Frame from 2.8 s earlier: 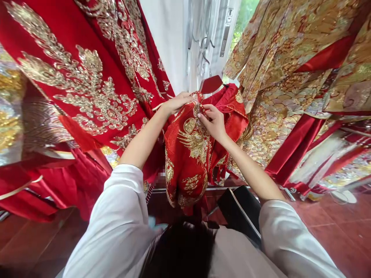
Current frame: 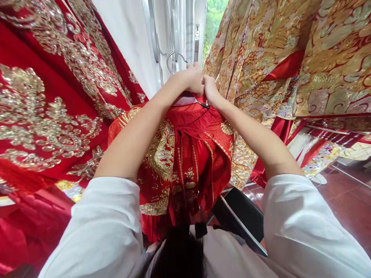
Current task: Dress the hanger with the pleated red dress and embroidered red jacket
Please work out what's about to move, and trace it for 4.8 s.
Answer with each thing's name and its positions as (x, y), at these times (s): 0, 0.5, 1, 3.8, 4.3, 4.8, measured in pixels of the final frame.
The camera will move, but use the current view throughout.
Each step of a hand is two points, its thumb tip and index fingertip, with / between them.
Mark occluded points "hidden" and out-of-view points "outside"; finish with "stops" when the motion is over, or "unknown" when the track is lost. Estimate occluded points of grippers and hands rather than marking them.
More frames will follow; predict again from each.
red jacket with gold embroidery: (157, 154) (154, 153) (161, 155) (184, 150) (181, 145) (180, 149)
red hanger with metal hook: (184, 99) (170, 95) (171, 93) (178, 96) stops
left hand: (203, 99)/(200, 84) (199, 96)/(201, 90) (206, 101)/(203, 90) (166, 109)/(168, 110) (157, 90)/(143, 101) (148, 115)/(142, 117)
right hand: (190, 79)/(199, 86) (201, 89)/(203, 86) (210, 86)/(210, 90) (213, 115)/(211, 101) (199, 97)/(207, 106) (218, 119)/(213, 109)

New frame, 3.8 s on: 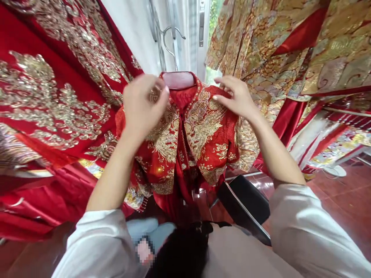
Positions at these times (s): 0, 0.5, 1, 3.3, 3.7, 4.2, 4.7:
red jacket with gold embroidery: (185, 135) (182, 130) (182, 134) (185, 128) (185, 131) (185, 126) (184, 124)
left hand: (165, 92)/(166, 93) (156, 73)/(143, 85) (150, 100)/(145, 103) (168, 183)/(167, 185) (169, 187)/(169, 185) (181, 187)/(179, 184) (189, 183)/(184, 179)
right hand: (213, 98)/(212, 83) (200, 79)/(208, 89) (220, 103)/(216, 93) (205, 175)/(213, 168) (209, 173)/(212, 171) (202, 181)/(203, 178) (193, 187)/(195, 180)

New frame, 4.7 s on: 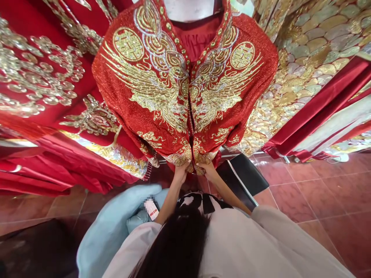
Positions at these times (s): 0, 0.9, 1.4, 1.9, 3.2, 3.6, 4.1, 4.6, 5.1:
red jacket with gold embroidery: (189, 93) (189, 89) (190, 92) (191, 94) (190, 94) (187, 93) (189, 98) (186, 100) (194, 101)
left hand: (191, 161)/(186, 156) (191, 157)/(185, 153) (192, 160)/(187, 156) (189, 160)/(185, 157) (190, 162)/(189, 161) (183, 150)/(182, 149) (185, 164)/(178, 167) (149, 109)/(155, 110) (119, 46)/(118, 51)
right hand: (196, 164)/(198, 158) (194, 158)/(197, 153) (194, 158)/(198, 153) (193, 167)/(193, 172) (192, 140)/(193, 142) (189, 91)/(194, 92) (226, 129)/(210, 117) unknown

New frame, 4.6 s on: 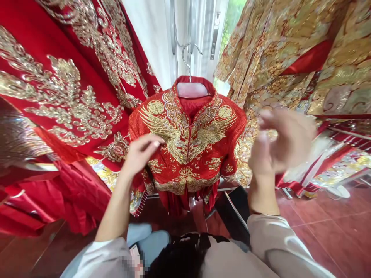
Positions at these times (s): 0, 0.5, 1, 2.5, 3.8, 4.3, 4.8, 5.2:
red jacket with gold embroidery: (188, 137) (193, 137) (191, 137) (190, 136) hidden (252, 213) (229, 224) (229, 224)
pleated red dress: (185, 201) (185, 201) (185, 201) (185, 201) (185, 201) (185, 201) (185, 201) (189, 150)
left hand: (162, 143)/(166, 143) (149, 106)/(147, 108) (151, 116)/(149, 114) unknown

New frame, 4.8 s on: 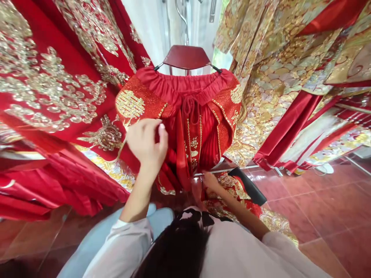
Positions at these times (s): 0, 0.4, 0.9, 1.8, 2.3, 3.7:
pleated red dress: (185, 124) (188, 132) (188, 131) (188, 132) (189, 135) (192, 134)
left hand: (164, 127)/(160, 120) (183, 110)/(181, 105) (180, 171)/(179, 172) (184, 134)/(181, 133) (183, 135)/(182, 135) (125, 72)/(126, 84)
right hand: (203, 176)/(202, 173) (200, 118)/(195, 115) (195, 107)/(190, 100) (190, 140)/(188, 141) (187, 134)/(186, 138) (244, 82)/(249, 86)

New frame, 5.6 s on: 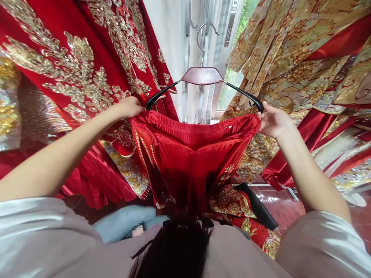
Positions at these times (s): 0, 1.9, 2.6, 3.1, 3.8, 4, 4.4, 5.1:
pleated red dress: (194, 158) (205, 137) (196, 142) (195, 139) (198, 137) (197, 137) (196, 138) (203, 138)
red hanger with metal hook: (202, 76) (197, 75) (201, 75) (201, 75) (201, 75) (201, 75) (201, 75) (194, 76)
left hand: (151, 112)/(142, 115) (233, 83)/(224, 79) (185, 71)/(182, 59) (169, 79)/(156, 93) unknown
right hand: (260, 105)/(260, 110) (284, 37)/(280, 13) (243, 97)/(242, 89) (229, 79)/(228, 91) (232, 86)/(230, 96) (230, 85)/(231, 96) (232, 88)/(230, 95) (249, 101)/(245, 105)

